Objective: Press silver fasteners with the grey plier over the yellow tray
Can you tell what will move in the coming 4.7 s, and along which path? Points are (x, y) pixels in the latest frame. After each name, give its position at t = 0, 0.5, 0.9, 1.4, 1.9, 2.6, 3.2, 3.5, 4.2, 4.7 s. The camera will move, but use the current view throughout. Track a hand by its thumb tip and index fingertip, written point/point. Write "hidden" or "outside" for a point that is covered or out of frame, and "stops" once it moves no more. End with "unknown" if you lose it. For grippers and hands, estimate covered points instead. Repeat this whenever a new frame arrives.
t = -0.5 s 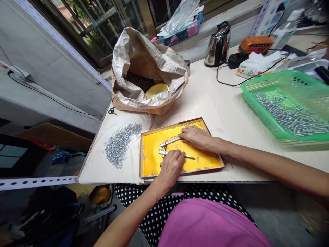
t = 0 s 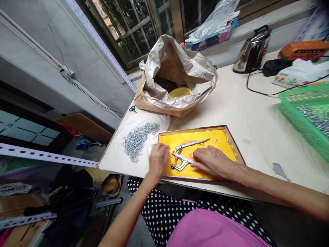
grey metal plier: (182, 157) (183, 152) (183, 154) (199, 150) (190, 156) (187, 157) (186, 158) (186, 158) (193, 159) (192, 155)
small silver fastener: hidden hidden hidden hidden (177, 159) (182, 162) (181, 165) (181, 166) hidden hidden
left hand: (168, 150)/(170, 149) (144, 140)/(144, 141) (144, 139)/(146, 140) (177, 157)/(181, 158) (175, 159)/(175, 161) (181, 162)/(180, 166) (186, 163)/(176, 170) (187, 164)/(177, 171) (192, 163)/(194, 148) (191, 158)/(191, 147)
right hand: (193, 162)/(198, 161) (194, 159)/(197, 162) (195, 159)/(197, 164) (213, 157)/(216, 163) (207, 162)/(203, 165) (201, 163)/(198, 164) (197, 164)/(196, 158) (197, 163)/(192, 142) (199, 163)/(196, 149) (198, 154)/(194, 148)

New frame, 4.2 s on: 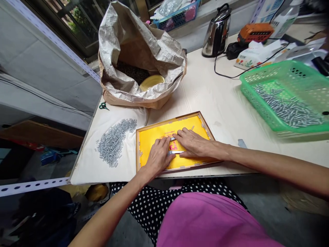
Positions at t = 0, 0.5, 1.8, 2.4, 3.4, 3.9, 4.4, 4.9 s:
grey metal plier: (173, 150) (171, 147) (161, 151) (160, 151) (159, 150) (160, 151) (160, 152) (163, 152)
left hand: (173, 155)/(172, 139) (171, 150)/(170, 139) (157, 156)/(155, 160) (122, 141)/(124, 143) (155, 155)/(152, 160) (159, 160)/(153, 163) (161, 160)/(153, 164) (165, 156)/(162, 144)
right hand: (179, 153)/(175, 140) (177, 145)/(173, 139) (173, 132)/(173, 134) (174, 132)/(173, 136) (173, 153)/(169, 156) (175, 155)/(170, 157) (171, 154)/(166, 135) (171, 153)/(164, 138)

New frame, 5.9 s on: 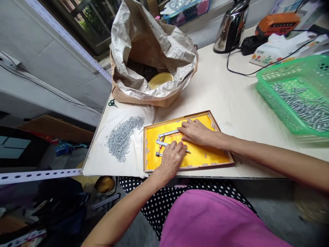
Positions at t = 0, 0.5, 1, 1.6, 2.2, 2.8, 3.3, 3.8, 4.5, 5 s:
grey metal plier: (164, 143) (163, 142) (169, 141) (173, 145) (171, 144) (169, 145) stops
small silver fastener: hidden hidden hidden hidden (132, 138) (165, 153) (165, 154) stops
left hand: (185, 153)/(184, 150) (186, 157)/(184, 156) (197, 152)/(194, 152) (130, 140)/(131, 142) (133, 138)/(132, 139) (167, 151)/(163, 154) (169, 153)/(161, 159) (167, 155)/(162, 160) stops
right hand: (182, 136)/(182, 133) (182, 128)/(184, 131) (187, 127)/(188, 129) (187, 128)/(186, 130) (180, 147)/(182, 147) (180, 145)/(179, 148) (179, 145)/(177, 148) unknown

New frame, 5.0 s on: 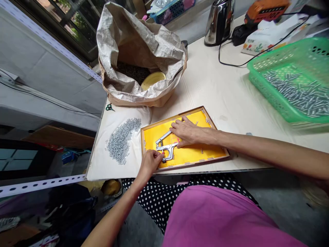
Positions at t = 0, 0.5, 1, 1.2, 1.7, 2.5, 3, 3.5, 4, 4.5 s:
grey metal plier: (167, 146) (175, 143) (172, 140) (170, 140) (158, 146) (161, 145) (167, 143) stops
small silver fastener: (163, 156) (168, 156) (172, 157) stops
small silver fastener: hidden hidden hidden hidden hidden hidden (128, 140) (160, 148) (163, 151) (164, 152)
left hand: (164, 154)/(161, 158) (176, 146)/(174, 132) (172, 141)/(170, 140) (172, 142)/(170, 137) (179, 152)/(179, 144) (127, 142)/(130, 142) (128, 140)/(129, 141) (162, 147)/(159, 148) (164, 151)/(162, 154) (168, 152)/(162, 155)
right hand: (176, 146)/(174, 134) (180, 145)/(178, 133) (176, 136)/(176, 137) (175, 139)/(173, 131) (171, 125)/(172, 127) (172, 147)/(174, 149) (177, 145)/(180, 146) (179, 144)/(180, 147) (181, 144)/(180, 147) (177, 150)/(174, 136)

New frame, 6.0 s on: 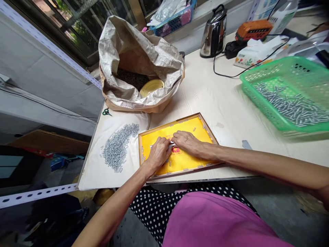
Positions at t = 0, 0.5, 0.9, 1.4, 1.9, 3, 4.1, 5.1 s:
grey metal plier: (172, 145) (170, 147) (160, 150) (164, 152) (163, 152) (162, 146) (167, 147) (168, 149)
small silver fastener: hidden hidden hidden hidden (131, 146) (146, 149) (163, 155) (163, 158)
left hand: (169, 147)/(170, 147) (171, 149)/(171, 142) (178, 156)/(180, 155) (123, 147)/(127, 148) (131, 147)/(133, 148) (148, 149)/(147, 150) (166, 154)/(162, 158) (166, 156)/(161, 162)
right hand: (174, 143)/(174, 144) (176, 148)/(173, 139) (176, 132)/(175, 133) (176, 133)/(175, 134) (172, 144)/(173, 144) (174, 147)/(175, 149) (178, 148)/(177, 150) (176, 152)/(169, 133)

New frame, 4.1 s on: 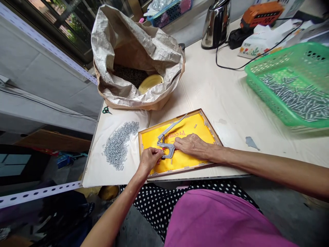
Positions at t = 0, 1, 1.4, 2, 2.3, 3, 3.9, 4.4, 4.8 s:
grey metal plier: (168, 145) (169, 147) (173, 148) (175, 143) (174, 144) (163, 148) (165, 142) (168, 145) (169, 145)
small silver fastener: hidden hidden hidden hidden hidden hidden (152, 150) (164, 152) (165, 153)
left hand: (167, 152)/(162, 155) (167, 154)/(162, 160) (175, 152)/(174, 138) (174, 145)/(172, 142) (173, 145)/(174, 138) (130, 145)/(134, 144) (153, 150)/(152, 150) (166, 151)/(163, 153) (166, 151)/(165, 154)
right hand: (178, 146)/(178, 148) (176, 149)/(169, 130) (176, 150)/(169, 134) (179, 139)/(178, 140) (178, 144)/(178, 135) (181, 128)/(181, 131) (178, 143)/(178, 146) stops

